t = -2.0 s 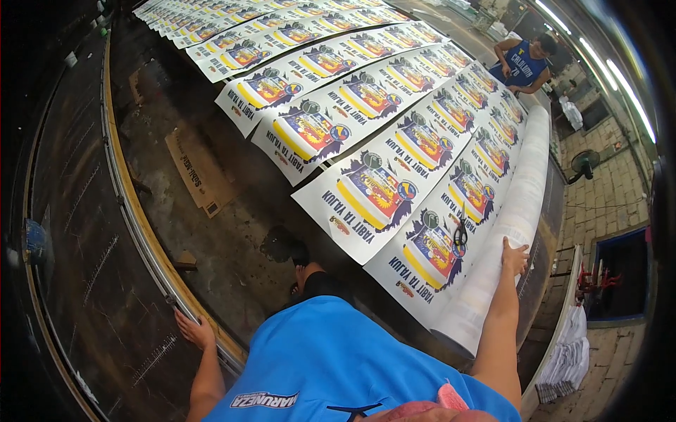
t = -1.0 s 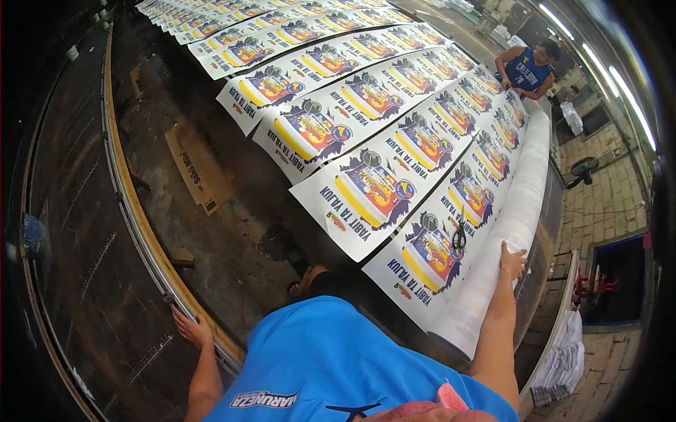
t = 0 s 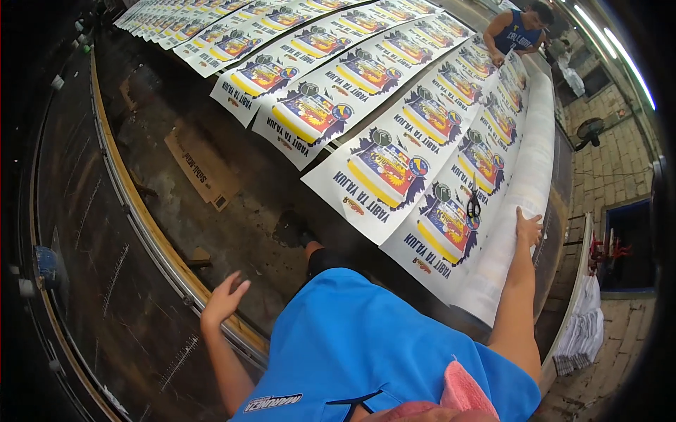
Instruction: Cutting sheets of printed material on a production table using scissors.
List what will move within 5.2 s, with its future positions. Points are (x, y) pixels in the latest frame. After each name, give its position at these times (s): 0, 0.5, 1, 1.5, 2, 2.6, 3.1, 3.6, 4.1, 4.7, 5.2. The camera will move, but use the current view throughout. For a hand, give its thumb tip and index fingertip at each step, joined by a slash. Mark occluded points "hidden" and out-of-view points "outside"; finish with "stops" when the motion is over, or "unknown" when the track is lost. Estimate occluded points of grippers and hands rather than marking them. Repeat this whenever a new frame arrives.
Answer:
long printed sheet: (430, 119) (430, 119) (428, 112) (427, 108) (425, 109) (423, 108) (423, 109) (425, 111) (428, 113) (398, 74) (375, 79)
left hand: (246, 288)/(237, 278) (339, 154)/(333, 139) (343, 146)/(335, 148) (340, 144)/(333, 145) (340, 144)/(334, 144) (340, 145)/(333, 145) (340, 145)/(333, 145) (351, 147)/(346, 151) (362, 125)/(358, 128) (299, 92)/(299, 92) (281, 117)/(281, 111)

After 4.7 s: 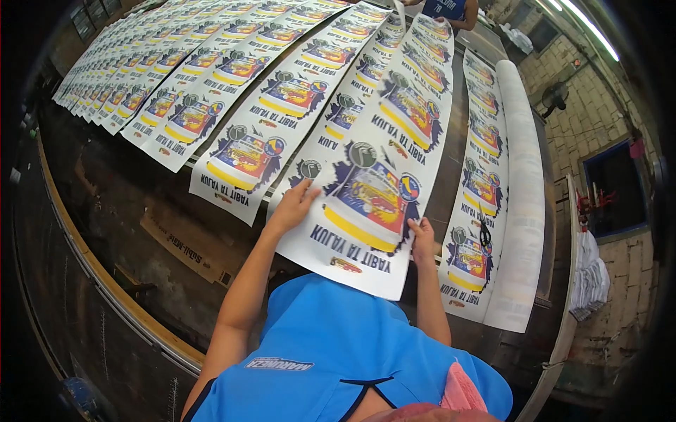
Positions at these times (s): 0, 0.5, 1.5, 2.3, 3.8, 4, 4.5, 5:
long printed sheet: (401, 127) (369, 131) (348, 142) (312, 66) (225, 51) (229, 64) (204, 59) (188, 40)
left hand: (319, 192)/(314, 185) (288, 203)/(285, 195) (287, 206)/(280, 200) (241, 127)/(250, 129) (183, 111)/(182, 102) (180, 127)/(178, 121) (172, 110)/(173, 104) (148, 93)/(149, 85)
right hand: (409, 220)/(410, 216) (366, 224)/(367, 219) (371, 217)/(375, 213) (324, 124)/(318, 117) (226, 129)/(229, 129) (228, 144)/(233, 144) (203, 117)/(206, 117) (182, 113)/(196, 106)

